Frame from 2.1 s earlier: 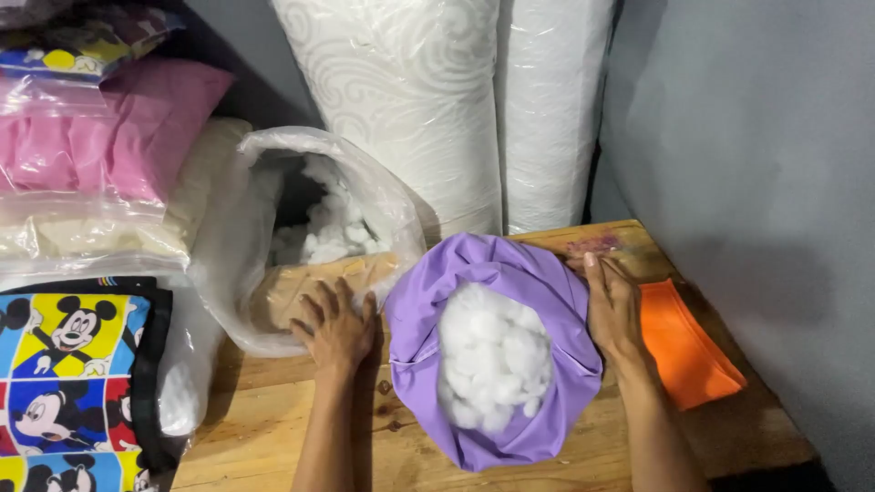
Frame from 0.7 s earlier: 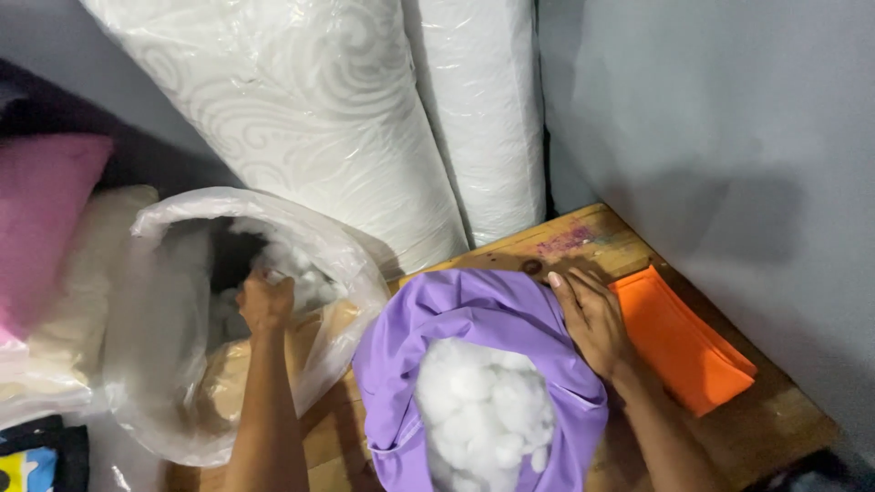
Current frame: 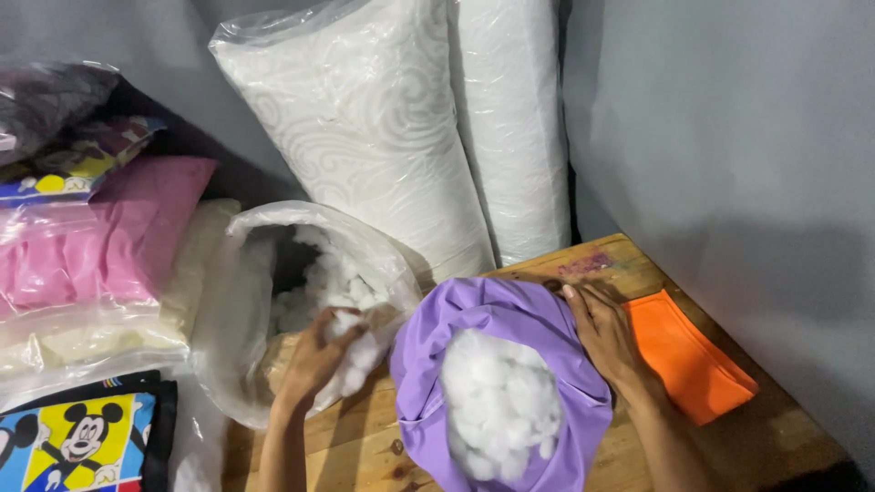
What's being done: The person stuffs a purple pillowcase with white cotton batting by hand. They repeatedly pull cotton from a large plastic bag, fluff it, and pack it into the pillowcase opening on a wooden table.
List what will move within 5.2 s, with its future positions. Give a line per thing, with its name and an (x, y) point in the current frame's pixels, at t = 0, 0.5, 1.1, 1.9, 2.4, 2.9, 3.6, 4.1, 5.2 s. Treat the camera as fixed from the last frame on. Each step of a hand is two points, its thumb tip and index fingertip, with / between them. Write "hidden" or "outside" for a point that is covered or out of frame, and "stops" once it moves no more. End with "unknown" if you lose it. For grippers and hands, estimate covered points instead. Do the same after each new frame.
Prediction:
handful of white cotton batting: (353, 344) (360, 376) (350, 358) (420, 359) (424, 371) (430, 378) (449, 382) (446, 391) (448, 380)
left hand: (365, 325)/(358, 309) (372, 435)/(365, 331) (351, 387)/(354, 332) (428, 380)/(413, 342) (434, 393)/(417, 356) (440, 398)/(426, 364) (448, 412)/(438, 381) (449, 419)/(452, 350) (444, 402)/(453, 339)
right hand: (570, 286)/(556, 291) (580, 281)/(571, 281) (448, 422)/(443, 396) (549, 384)/(545, 380) (518, 410)/(512, 374) (535, 390)/(499, 364) (538, 385)/(533, 400) (505, 385)/(530, 411) (532, 390)/(513, 358)

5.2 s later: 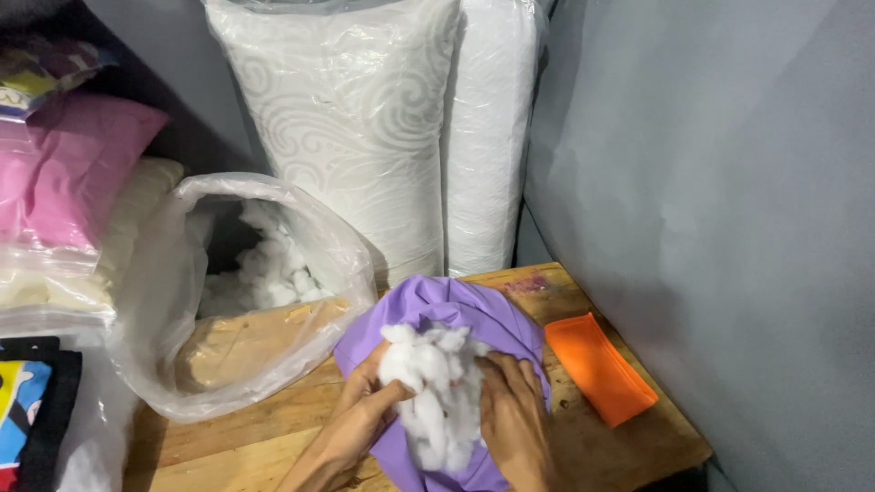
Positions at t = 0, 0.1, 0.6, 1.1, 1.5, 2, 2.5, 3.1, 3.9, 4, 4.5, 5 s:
handful of white cotton batting: (421, 370) (424, 373) (417, 380) (422, 375) (427, 380) (394, 368) (407, 370) (418, 391) (419, 369) (423, 370) (435, 376) (438, 374)
left hand: (419, 390)/(428, 332) (418, 394)/(432, 336) (412, 392)/(426, 342) (416, 393)/(431, 342) (427, 391)/(435, 334) (394, 380)/(399, 341) (402, 385)/(408, 332) (413, 384)/(430, 348) (415, 372)/(423, 330) (423, 374)/(429, 331) (435, 382)/(444, 352) (440, 390)/(433, 333)
right hand: (489, 389)/(475, 358) (496, 384)/(491, 353) (515, 368)/(520, 355) (485, 401)/(456, 373) (458, 398)/(465, 357) (531, 370)/(536, 356) (463, 393)/(453, 359) (488, 374)/(484, 364) (490, 376)/(476, 367) (487, 394)/(478, 368) (472, 387)/(470, 377) (501, 384)/(518, 391)

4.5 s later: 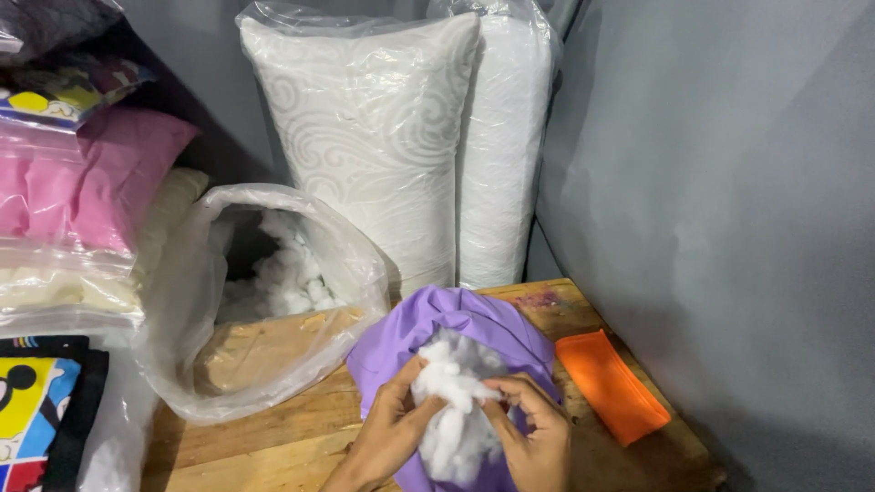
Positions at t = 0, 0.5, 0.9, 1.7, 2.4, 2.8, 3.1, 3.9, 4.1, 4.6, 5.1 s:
handful of white cotton batting: (448, 387) (451, 385) (441, 383) (405, 382) (416, 382) (421, 381) (428, 389) (418, 377) (424, 374) (401, 371) (405, 372)
left hand: (449, 393)/(457, 364) (455, 400)/(447, 344) (436, 380)/(443, 359) (436, 375)/(418, 373) (445, 387)/(431, 366) (440, 393)/(432, 356) (448, 389)/(440, 365) (436, 381)/(434, 356) (435, 381)/(445, 350) (418, 364)/(411, 347) (408, 377)/(411, 343)
right hand: (485, 399)/(483, 389) (513, 397)/(530, 405) (500, 399)/(505, 392) (518, 380)/(520, 383) (495, 382)/(482, 362) (500, 392)/(493, 371) (486, 398)/(481, 393) (481, 393)/(475, 380) (493, 389)/(493, 371) (500, 384)/(503, 371) (478, 433)/(454, 387)

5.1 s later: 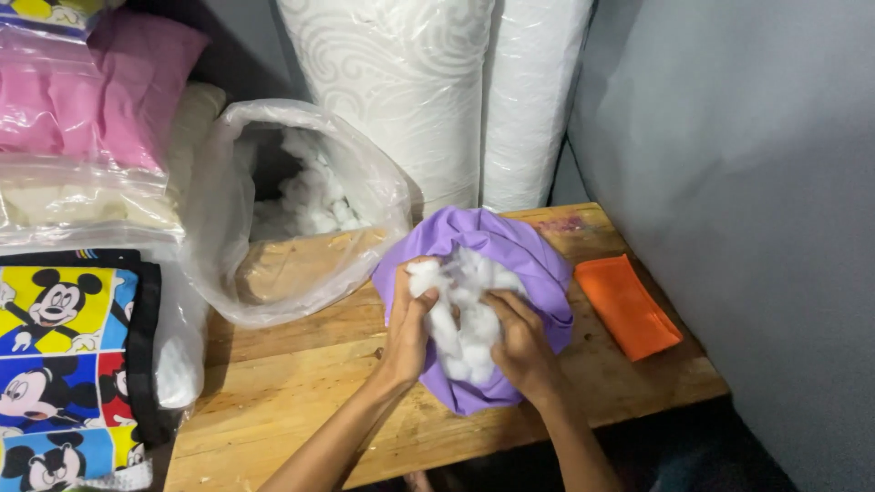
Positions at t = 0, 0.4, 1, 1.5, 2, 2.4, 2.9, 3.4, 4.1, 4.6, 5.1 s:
handful of white cotton batting: (429, 286) (445, 285) (454, 301) (472, 313) (439, 292) (437, 294) (429, 286) (443, 283) (459, 305) (446, 293) (457, 308)
left hand: (432, 290)/(435, 259) (447, 290)/(455, 261) (474, 306)/(466, 283) (488, 345)/(477, 290) (459, 314)/(449, 274) (463, 307)/(448, 279) (449, 301)/(438, 278) (450, 293)/(457, 264) (469, 311)/(467, 296) (463, 297)/(463, 289) (470, 297)/(478, 304)
right hand: (497, 342)/(476, 301) (530, 323)/(508, 305) (493, 310)/(496, 307) (519, 292)/(542, 301) (517, 334)/(509, 316) (484, 336)/(497, 303) (540, 302)/(537, 299) (526, 314)/(523, 307) (484, 317)/(483, 296) (552, 299)/(568, 294) (522, 324)/(517, 311)

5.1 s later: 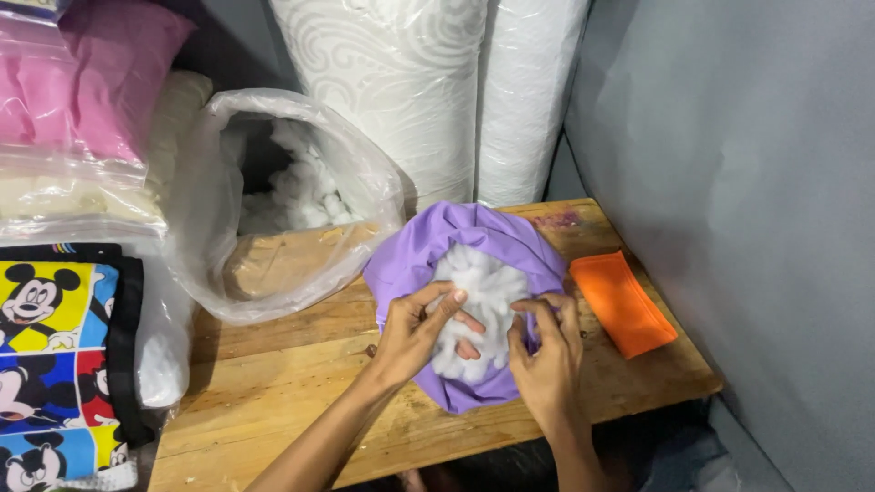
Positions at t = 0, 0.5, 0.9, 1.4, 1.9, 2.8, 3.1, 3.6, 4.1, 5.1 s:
handful of white cotton batting: (451, 306) (459, 320) (457, 305) (463, 297) (464, 319) (455, 294) (467, 301) (458, 312) (466, 301) (465, 313)
left hand: (465, 295)/(473, 302) (468, 319)/(485, 307) (442, 297)/(475, 293) (466, 298)/(475, 273) (489, 324)/(482, 311) (458, 290)/(454, 260) (473, 306)/(473, 297) (481, 323)/(475, 284) (461, 310)/(461, 280) (468, 318)/(477, 306)
right hand: (518, 323)/(513, 309) (567, 295)/(575, 306) (508, 344)/(494, 314) (483, 314)/(494, 282) (519, 309)/(524, 300) (503, 303)/(499, 293) (470, 322)/(477, 287) (560, 289)/(573, 285) (493, 333)/(479, 290) (487, 308)/(471, 288)

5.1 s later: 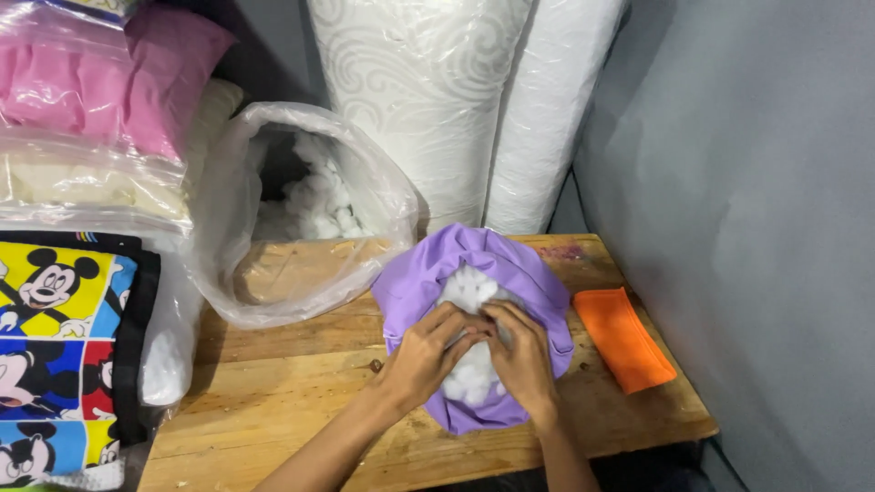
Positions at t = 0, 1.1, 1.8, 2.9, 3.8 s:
purple pillowcase: (472, 325) (473, 323) (457, 321) (466, 320) (490, 331)
left hand: (480, 336)/(489, 326) (425, 304)/(409, 318) (436, 288)/(413, 307) (534, 342)/(532, 314) (534, 352)/(520, 288)
right hand: (495, 329)/(481, 308) (451, 362)/(442, 345) (437, 351)/(433, 321) (542, 305)/(556, 311) (594, 319)/(588, 327)

